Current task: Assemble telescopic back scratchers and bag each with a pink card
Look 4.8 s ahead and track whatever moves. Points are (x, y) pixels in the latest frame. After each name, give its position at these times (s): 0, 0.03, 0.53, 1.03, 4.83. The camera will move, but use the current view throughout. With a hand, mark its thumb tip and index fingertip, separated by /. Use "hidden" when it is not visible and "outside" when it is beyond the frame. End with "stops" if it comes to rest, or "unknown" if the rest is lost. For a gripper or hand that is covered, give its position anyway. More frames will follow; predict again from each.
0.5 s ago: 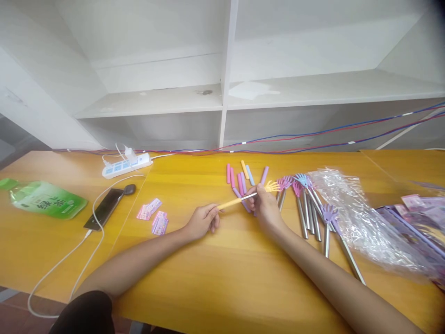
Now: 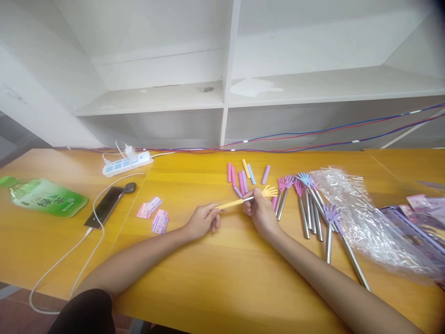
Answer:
yellow telescopic back scratcher: (244, 200) (244, 200) (240, 201) (223, 191) (248, 173)
left hand: (220, 208)/(223, 213) (220, 208)/(224, 213) (221, 210)/(224, 209) (207, 201)/(211, 198) (176, 181)/(177, 180)
right hand: (255, 188)/(245, 198) (255, 188)/(245, 198) (252, 189)/(241, 198) (241, 195)/(250, 177) (303, 176)/(301, 176)

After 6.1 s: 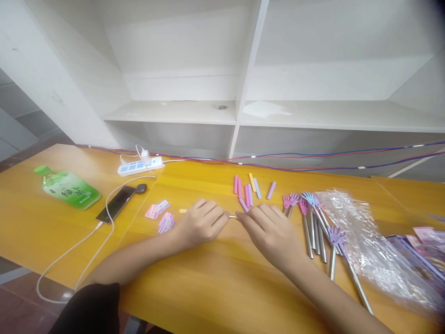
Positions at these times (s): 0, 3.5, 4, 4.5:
yellow telescopic back scratcher: (230, 216) (279, 179) (246, 207) (233, 211)
left hand: (225, 216)/(225, 217) (170, 179)/(179, 174) (214, 211)/(220, 207) (216, 212)/(220, 207)

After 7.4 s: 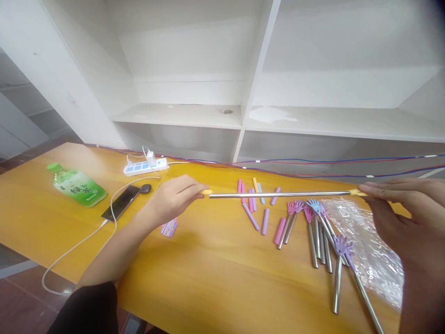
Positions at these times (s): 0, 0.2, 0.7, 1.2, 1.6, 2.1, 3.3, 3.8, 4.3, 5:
yellow telescopic back scratcher: (280, 195) (278, 191) (277, 193) (274, 200) (237, 219) (233, 216) (237, 220) (234, 215) (232, 209) (248, 228)
clear plastic bag: hidden hidden hidden hidden hidden hidden hidden (370, 238) (329, 229) (259, 211)
left hand: (200, 194)/(208, 189) (201, 196)/(208, 192) (199, 193)/(205, 189) (201, 199)/(207, 196) (226, 222)/(228, 217) (223, 218)/(224, 215) (221, 219)/(225, 216) (222, 216)/(222, 215) (225, 214)/(236, 210) (248, 253)/(248, 253)
right hand: (353, 187)/(369, 194) (347, 189)/(362, 194) (345, 192)/(361, 197) (340, 201)/(353, 208) (267, 220)/(259, 219) (258, 219)/(255, 222) unknown

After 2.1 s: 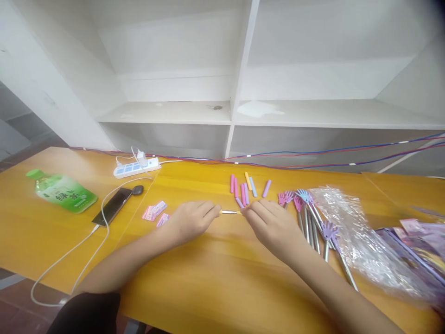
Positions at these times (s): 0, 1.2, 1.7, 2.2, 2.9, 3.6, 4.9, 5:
yellow telescopic back scratcher: (225, 212) (230, 216) (228, 211) (225, 205) (240, 223) (245, 209) (246, 218) (246, 218)
clear plastic bag: hidden hidden (354, 224) (317, 217) (249, 206) (218, 219) (194, 183) (194, 182)
left hand: (215, 215)/(217, 212) (215, 216)/(219, 213) (216, 214)/(215, 212) (218, 211)/(229, 206) (241, 247)/(242, 247) (233, 226)/(234, 232) (208, 193)/(204, 192) (206, 192)/(202, 191)

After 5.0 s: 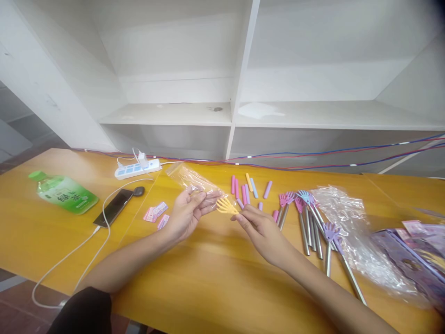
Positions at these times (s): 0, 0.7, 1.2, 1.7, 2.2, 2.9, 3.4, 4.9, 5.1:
yellow telescopic back scratcher: (247, 219) (247, 219) (248, 216) (247, 217) (245, 220) (223, 203) (224, 209) (224, 227) (223, 227)
clear plastic bag: (195, 183) (210, 199) (205, 193) (210, 195) (217, 202) (201, 188) (208, 192) (209, 199) (210, 199)
left hand: (207, 193)/(203, 192) (214, 199)/(216, 195) (207, 192)/(208, 192) (210, 194)/(211, 197) (222, 209)/(222, 199) (206, 189)/(203, 191) (215, 198)/(216, 195) (211, 202)/(215, 203) (210, 202)/(214, 204)
right hand: (237, 216)/(235, 225) (238, 216)/(236, 226) (241, 213)/(241, 224) (240, 215)/(238, 224) (237, 217)/(238, 229) (243, 220)/(245, 219) (241, 228)/(241, 223) (244, 262)/(241, 262) (242, 262)/(240, 262)

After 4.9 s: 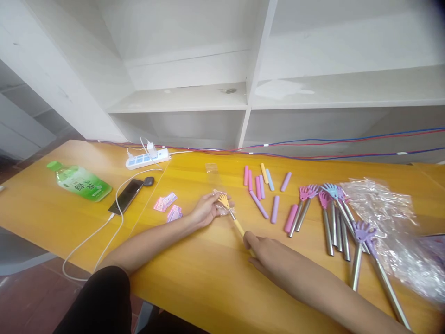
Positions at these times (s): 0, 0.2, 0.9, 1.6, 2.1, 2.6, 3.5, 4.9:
yellow telescopic back scratcher: (235, 220) (234, 220) (230, 209) (229, 205) (227, 201) (224, 199) (233, 204) (230, 197)
clear plastic bag: (219, 190) (220, 190) (219, 189) (224, 198) (225, 200) (223, 196) (231, 202) (227, 192)
left hand: (221, 193)/(225, 194) (220, 194)/(224, 195) (222, 196)/(227, 200) (229, 206)/(235, 210) (231, 210)/(238, 213) (234, 208)/(235, 210) (238, 213)/(243, 223) (241, 227)/(240, 223)
right hand: (256, 258)/(253, 257) (254, 258)/(252, 257) (242, 235)/(244, 234) (241, 228)/(241, 226) (240, 223)/(247, 225) (246, 239)/(244, 225) (241, 219)/(244, 221) (237, 218)/(241, 226)

